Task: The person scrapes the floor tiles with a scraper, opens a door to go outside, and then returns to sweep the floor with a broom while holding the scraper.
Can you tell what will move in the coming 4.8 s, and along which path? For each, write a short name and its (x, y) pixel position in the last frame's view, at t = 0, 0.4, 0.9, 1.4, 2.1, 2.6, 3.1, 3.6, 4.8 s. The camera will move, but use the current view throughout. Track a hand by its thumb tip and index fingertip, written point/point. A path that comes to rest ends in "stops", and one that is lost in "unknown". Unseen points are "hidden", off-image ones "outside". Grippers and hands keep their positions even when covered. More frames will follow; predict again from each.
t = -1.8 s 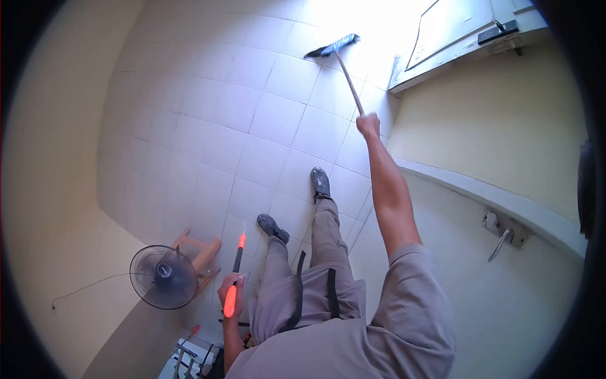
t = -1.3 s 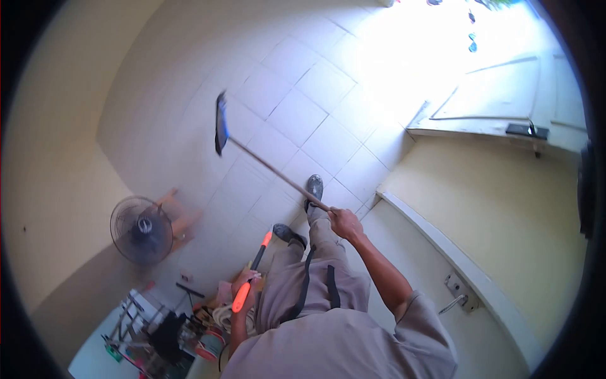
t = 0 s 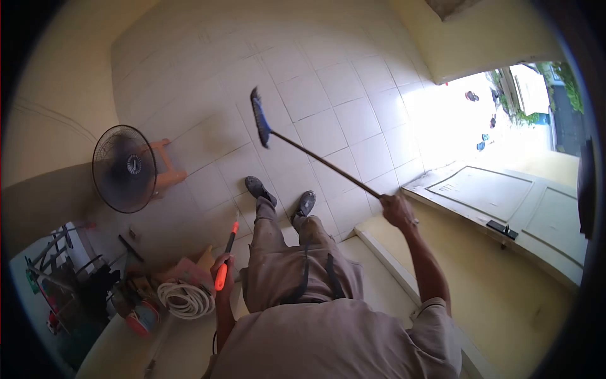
blue broom with wooden handle: (312, 155) (206, 172) (344, 109) (192, 134) (251, 64) (169, 50) (110, 100) (221, 38) (150, 49)
orange and black scraper: (228, 250) (206, 244) (181, 231) (171, 219) (152, 154) (132, 105) (115, 110) (109, 102) (110, 85)
left hand: (231, 259)/(231, 258) (212, 251)/(212, 250) (188, 235)/(187, 233) (177, 223)/(177, 222) (157, 156)/(158, 156) (136, 107)/(136, 107) (118, 110)/(116, 109) (112, 103)/(111, 102) (112, 89)/(108, 87)
right hand: (383, 200)/(382, 201) (256, 183)/(262, 183) (386, 148)/(391, 148) (259, 144)/(264, 144) (316, 67)/(322, 70) (225, 31)/(231, 34) (128, 91)/(134, 89) (267, 19)/(276, 20) (175, 52)/(181, 54)

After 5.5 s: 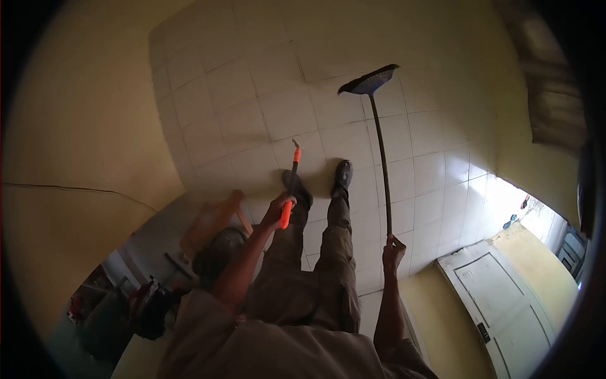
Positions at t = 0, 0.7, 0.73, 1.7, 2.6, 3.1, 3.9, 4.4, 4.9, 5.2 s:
blue broom with wooden handle: (381, 142) (372, 153) (376, 155) (384, 154) stops
orange and black scraper: (292, 184) (302, 191) (304, 187) (324, 141) (327, 156) (329, 155) (333, 155) (331, 157) (329, 154) (328, 162)
left hand: (293, 209)/(295, 204) (307, 205)/(300, 197) (309, 204)/(301, 195) (327, 162)/(320, 150) (332, 182)/(325, 172) (334, 176)/(327, 167) (339, 173)/(330, 165) (338, 179)/(330, 171) (334, 177)/(326, 167) (332, 189)/(326, 178)
right hand: (391, 234)/(390, 236) (386, 236)/(386, 237) (388, 237)/(388, 238) (384, 233)/(379, 243) (384, 230)/(380, 239) stops

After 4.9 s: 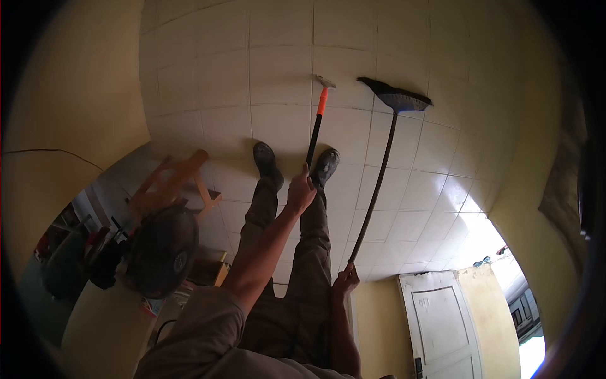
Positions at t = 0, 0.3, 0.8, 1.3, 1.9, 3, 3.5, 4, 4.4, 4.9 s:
blue broom with wooden handle: (384, 164) (385, 165) (390, 161) (386, 151) (382, 143) (381, 134) (380, 134) (262, 26) (304, 48) (333, 81)
orange and black scraper: (312, 147) (308, 155) (288, 105) (280, 90) (278, 73) (256, 47) (260, 36) (197, 135) (162, 168) (177, 187)
left hand: (310, 178)/(304, 162) (303, 192)/(299, 175) (290, 128)/(281, 114) (277, 119)/(273, 103) (273, 101)/(268, 87) (251, 64)/(247, 57) (253, 51)/(252, 42) (196, 181)/(200, 183) (173, 197)/(177, 203) (185, 209)/(191, 212)
right hand: (352, 261)/(345, 263) (352, 263)/(345, 264) (361, 259)/(351, 268) (353, 253)/(343, 263) (343, 247)/(333, 252) (340, 245)/(332, 247) (338, 245)/(327, 251) (312, 129)/(316, 132) (358, 163)/(360, 167) (393, 253)/(389, 263)

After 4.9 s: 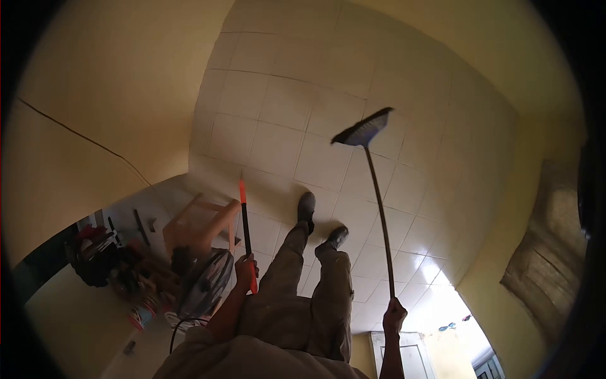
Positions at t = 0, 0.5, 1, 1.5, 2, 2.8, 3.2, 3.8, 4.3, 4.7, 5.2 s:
blue broom with wooden handle: (379, 199) (236, 149) (417, 222) (263, 156) (220, 101) (247, 38) (262, 52) outside outside (317, 13) (280, 4)
orange and black scraper: (247, 236) (239, 246) (243, 251) (230, 234) (198, 207) (197, 161) (204, 138) (211, 122) (224, 113) (225, 96) (222, 77)
left hand: (253, 255)/(254, 258) (247, 266)/(250, 270) (251, 266)/(257, 268) (239, 249)/(246, 251) (201, 220)/(210, 223) (196, 177)/(205, 182) (205, 153)/(215, 158) (213, 135)/(224, 140) (226, 124)/(236, 131) (223, 108)/(232, 116) (216, 92)/(222, 100)
right hand: (393, 299)/(390, 305) (280, 176)/(287, 179) (442, 294)/(442, 298) (361, 174)/(368, 173) (272, 75)/(283, 74) (303, 52)/(311, 60) (346, 48)/(355, 56) outside outside (364, 48)/(368, 59) (318, 24)/(324, 35)

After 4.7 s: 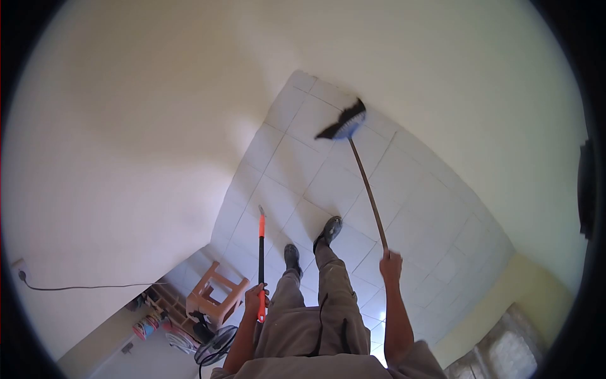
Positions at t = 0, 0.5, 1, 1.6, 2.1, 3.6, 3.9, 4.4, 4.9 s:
blue broom with wooden handle: (363, 173) (328, 168) (392, 304) (323, 240) (367, 326) (357, 339) (323, 286) (391, 274) (435, 326)
orange and black scraper: (261, 264) (262, 260) (257, 291) (259, 269) (254, 270) (260, 279) (258, 274) (263, 282) (273, 289)
left hand: (261, 284)/(266, 287) (258, 283)/(261, 284) (250, 305)/(253, 307) (251, 280)/(251, 281) (245, 280)/(245, 280) (248, 291)/(248, 289) (247, 289)/(246, 288) (253, 298)/(253, 298) (256, 306)/(256, 304)
right hand: (386, 250)/(385, 257) (358, 217)/(359, 223) (365, 352)/(360, 354) (327, 271)/(328, 275) (340, 361)/(336, 362) outside (324, 327)/(324, 326) (383, 316)/(380, 318) (402, 351)/(397, 351)

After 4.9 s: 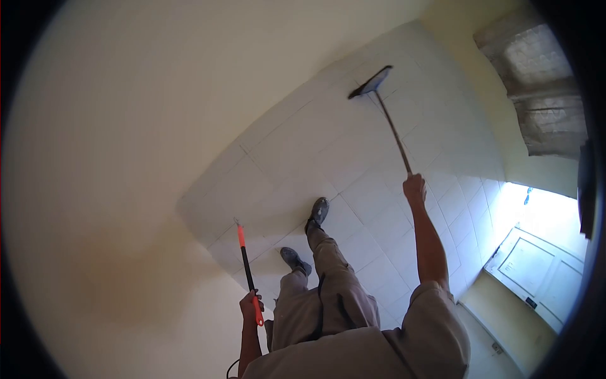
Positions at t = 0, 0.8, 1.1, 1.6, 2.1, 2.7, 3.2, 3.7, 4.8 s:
blue broom with wooden handle: (391, 124) (400, 225) (476, 231) (398, 235) (396, 203) (430, 197) (494, 232) (524, 240) (481, 136)
orange and black scraper: (248, 272) (256, 278) (259, 283) (275, 293) (253, 282) (260, 288) (300, 311) (368, 351) (308, 299)
left hand: (251, 292)/(257, 292) (260, 294)/(264, 295) (260, 295)/(264, 299) (270, 297)/(278, 303) (251, 291)/(258, 295) (255, 302)/(261, 306) (295, 325)/(300, 328) (359, 372)/(359, 367) (305, 327)/(307, 328)
right hand: (410, 174)/(412, 180) (430, 271)/(429, 270) (473, 267)/(471, 269) (436, 265)/(434, 266) (439, 238)/(442, 239) (446, 268)/(441, 271) (497, 276)/(497, 278) (510, 302)/(502, 303) (503, 220)/(495, 226)

